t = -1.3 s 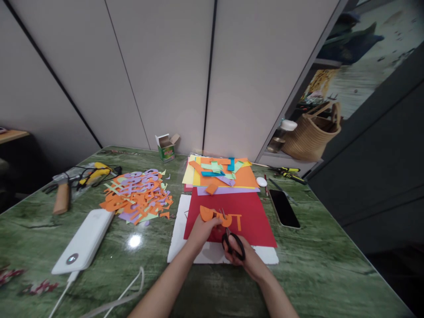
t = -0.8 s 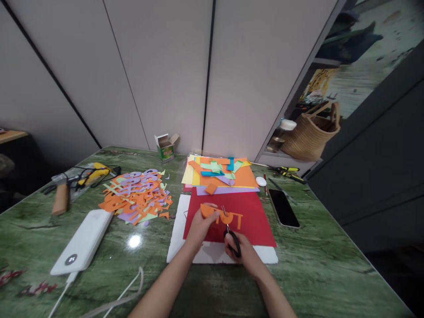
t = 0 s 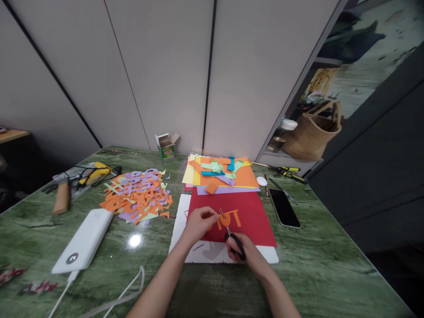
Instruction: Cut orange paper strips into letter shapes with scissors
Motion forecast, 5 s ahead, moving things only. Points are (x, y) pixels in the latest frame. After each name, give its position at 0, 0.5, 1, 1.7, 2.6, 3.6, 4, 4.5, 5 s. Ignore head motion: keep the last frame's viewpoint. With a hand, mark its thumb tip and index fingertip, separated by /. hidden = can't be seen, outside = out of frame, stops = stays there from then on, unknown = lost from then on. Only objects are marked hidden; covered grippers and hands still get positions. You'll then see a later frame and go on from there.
black-handled scissors: (231, 237) (233, 240) (233, 239) (231, 238) (230, 236) (237, 229) (257, 223) (232, 237) (232, 238)
orange paper letter strip: (225, 219) (225, 223) (224, 224) (223, 222) (223, 219) (219, 215) (225, 218) (208, 201) (214, 207)
left hand: (218, 216)/(218, 219) (219, 220)/(219, 223) (217, 220)/(219, 223) (216, 219)/(219, 222) (219, 217)/(219, 221) (217, 210)/(217, 213) (227, 221)/(223, 226) (212, 205)/(210, 209) (219, 211)/(213, 215)
right hand: (227, 238)/(231, 252) (232, 239)/(232, 253) (231, 239)/(233, 252) (231, 236)/(232, 252) (229, 235)/(230, 250) (228, 232)/(230, 232) (241, 224)/(246, 223) (232, 234)/(227, 246) (230, 236)/(227, 250)

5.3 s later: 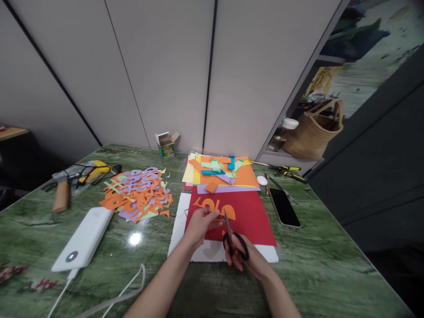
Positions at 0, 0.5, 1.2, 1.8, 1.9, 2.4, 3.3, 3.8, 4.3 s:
orange paper letter strip: (215, 206) (214, 206) (213, 205) (213, 205) (213, 205) (214, 206) (216, 209) (217, 212) (221, 214)
right hand: (231, 235)/(227, 249) (231, 233)/(227, 249) (231, 233)/(228, 249) (231, 232)/(228, 248) (230, 232)/(228, 248) (231, 230)/(228, 245) (223, 237)/(228, 246) stops

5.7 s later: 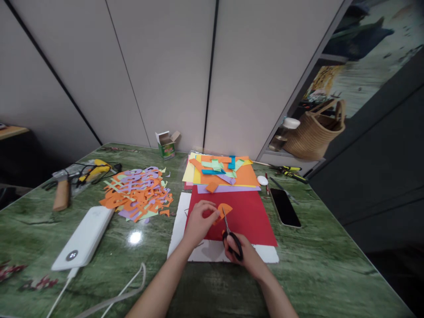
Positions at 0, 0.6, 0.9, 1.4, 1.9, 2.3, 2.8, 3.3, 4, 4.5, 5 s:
orange paper letter strip: (221, 214) (218, 223) (218, 225) (219, 230) (221, 230) (223, 231) stops
left hand: (218, 212)/(219, 213) (217, 212)/(217, 214) (216, 211)/(217, 216) (218, 215)/(218, 220) (218, 214)/(219, 218) (219, 214)/(219, 218) (220, 215)/(219, 219) (220, 213)/(218, 219) (222, 214)/(219, 219) (219, 211)/(219, 219) (218, 212)/(217, 222)

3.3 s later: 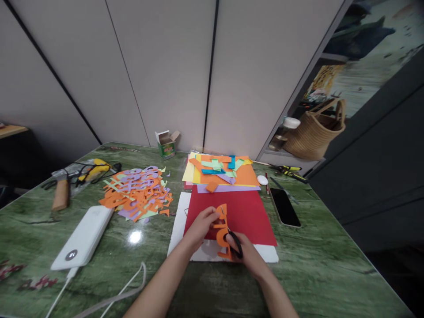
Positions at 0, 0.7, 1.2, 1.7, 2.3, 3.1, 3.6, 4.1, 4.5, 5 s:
orange paper letter strip: (223, 231) (225, 231) (223, 232) (224, 231) (224, 229) (226, 231) (228, 232) (237, 230) (237, 229) (241, 226)

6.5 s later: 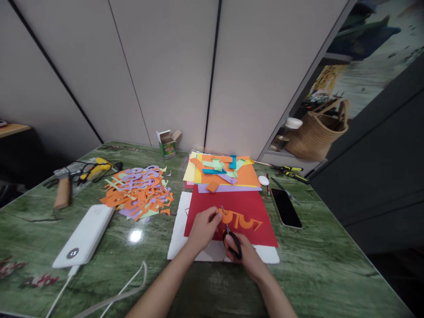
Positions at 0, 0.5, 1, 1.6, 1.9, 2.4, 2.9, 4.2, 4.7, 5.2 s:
black-handled scissors: (229, 237) (230, 237) (229, 237) (229, 237) (229, 236) (229, 237) (237, 227) (247, 223) stops
orange paper letter strip: (240, 221) (238, 223) (239, 221) (237, 221) (238, 218) (238, 218) (254, 216) stops
small orange paper scraps: hidden hidden hidden hidden hidden hidden (209, 206) hidden (224, 225) (220, 224)
left hand: (222, 214)/(221, 222) (220, 212)/(219, 217) (221, 214)/(220, 219) (221, 214)/(220, 219) (221, 213)/(220, 219) (222, 213)/(221, 218) (229, 224)/(230, 229) (224, 233)/(227, 235) (220, 225)/(228, 219) (217, 218)/(219, 214)
right hand: (226, 234)/(229, 248) (225, 235)/(228, 251) (227, 236)/(227, 251) (227, 236)/(228, 251) (226, 235)/(227, 249) (224, 235)/(227, 247) (236, 223)/(229, 237) (250, 217)/(241, 228) stops

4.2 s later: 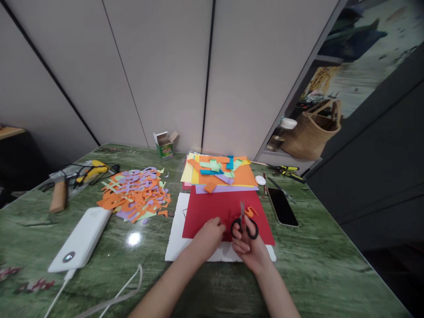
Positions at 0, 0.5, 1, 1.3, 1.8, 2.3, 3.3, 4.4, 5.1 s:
black-handled scissors: (243, 223) (243, 223) (243, 222) (244, 223) (242, 223) (240, 223) (242, 223) (243, 223) (271, 223)
orange paper letter strip: (249, 213) (249, 213) (249, 213) (249, 213) (249, 213) (249, 213) (249, 213) (249, 213) (242, 221)
small orange paper scraps: hidden (220, 225) (217, 224) (221, 226) hidden hidden (194, 214) hidden hidden
left hand: (221, 233)/(224, 235) (217, 225)/(224, 219) (214, 219)/(216, 214) (222, 216)/(221, 227) (222, 226)/(220, 225) (221, 225)/(221, 224) (200, 208)/(202, 205) (213, 215)/(214, 201) (233, 234)/(238, 223)
right hand: (246, 216)/(237, 228) (244, 217)/(237, 228) (244, 217)/(237, 227) (245, 217)/(238, 227) (242, 219)/(235, 229) (239, 219)/(233, 229) (241, 218)/(235, 229) (242, 219)/(236, 229) (268, 216)/(260, 214)

